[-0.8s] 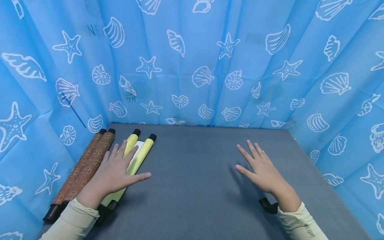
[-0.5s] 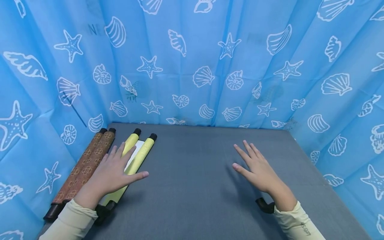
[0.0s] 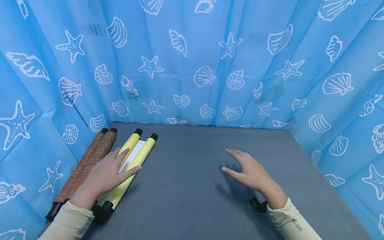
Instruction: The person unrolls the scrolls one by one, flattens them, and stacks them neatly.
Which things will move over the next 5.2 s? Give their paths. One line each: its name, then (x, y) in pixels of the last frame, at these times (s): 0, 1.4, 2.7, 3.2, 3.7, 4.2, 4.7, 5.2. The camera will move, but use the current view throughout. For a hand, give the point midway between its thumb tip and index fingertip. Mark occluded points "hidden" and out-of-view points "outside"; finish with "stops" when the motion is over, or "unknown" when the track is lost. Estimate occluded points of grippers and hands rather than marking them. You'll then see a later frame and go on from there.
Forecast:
left hand: (138, 159) (128, 162) (124, 164) (126, 164) (127, 165) (126, 166) (128, 167) (131, 167)
right hand: (228, 159) (199, 160) (166, 170) (149, 165) (141, 164) (137, 165) (133, 167) (134, 167)

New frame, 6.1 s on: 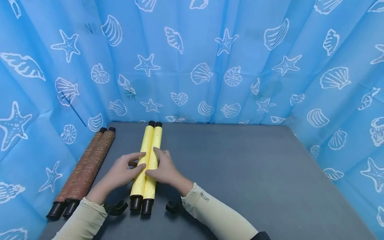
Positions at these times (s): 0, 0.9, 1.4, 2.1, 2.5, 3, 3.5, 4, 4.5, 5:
yellow scroll with black rod ends: (149, 162) (190, 159) (202, 161) (208, 165) (208, 166) (207, 166) (206, 166) stops
left hand: (150, 159) (192, 155) (204, 156) (210, 160) (210, 162) (207, 166) (205, 168) (194, 169) (192, 170) (186, 168)
right hand: (153, 159) (196, 156) (207, 158) (214, 162) (215, 163) (216, 168) (217, 170) (224, 168) (228, 170) (230, 170)

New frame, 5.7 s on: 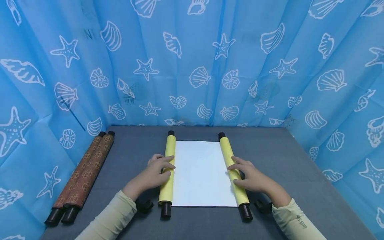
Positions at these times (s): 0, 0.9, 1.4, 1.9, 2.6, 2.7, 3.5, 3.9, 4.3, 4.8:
left hand: (176, 170) (172, 170) (166, 168) (161, 170) (160, 173) (161, 173) (150, 171) (144, 170) (144, 174) (139, 174)
right hand: (234, 176) (242, 179) (243, 179) (248, 176) (256, 175) (256, 176) stops

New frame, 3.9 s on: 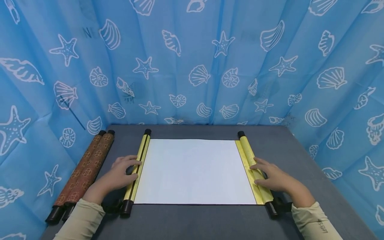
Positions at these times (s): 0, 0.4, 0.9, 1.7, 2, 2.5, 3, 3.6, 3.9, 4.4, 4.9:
left hand: (144, 169) (144, 173) (139, 173) (136, 171) (134, 172) (125, 169) (119, 169) (113, 168) (110, 167) (104, 168) (99, 169)
right hand: (255, 177) (255, 177) (255, 177) (247, 172) (239, 167) (225, 163) (213, 163) (200, 161) (195, 161) (185, 164) (173, 167)

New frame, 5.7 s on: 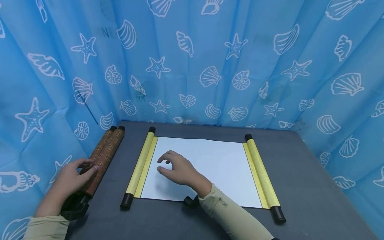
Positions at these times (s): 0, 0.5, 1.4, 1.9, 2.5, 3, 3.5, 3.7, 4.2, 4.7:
right hand: (161, 166) (149, 168) (134, 172) (123, 176) (117, 179) (110, 180) (105, 177) (103, 176) (102, 173) (102, 171)

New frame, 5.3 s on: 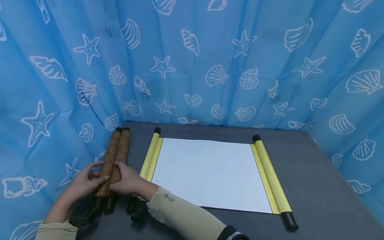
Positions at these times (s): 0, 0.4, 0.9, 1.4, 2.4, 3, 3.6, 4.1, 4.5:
brown patterned scroll: (113, 165) (116, 163) (122, 159) (130, 155) (162, 160) (177, 162) (185, 166) (190, 167) (192, 171)
left hand: (109, 167) (112, 166) (117, 164) (127, 163) (162, 169) (176, 172) (184, 176) (188, 178) (192, 180)
right hand: (114, 174) (115, 174) (121, 171) (131, 165) (165, 165) (181, 164) (189, 175) (194, 177) (196, 176)

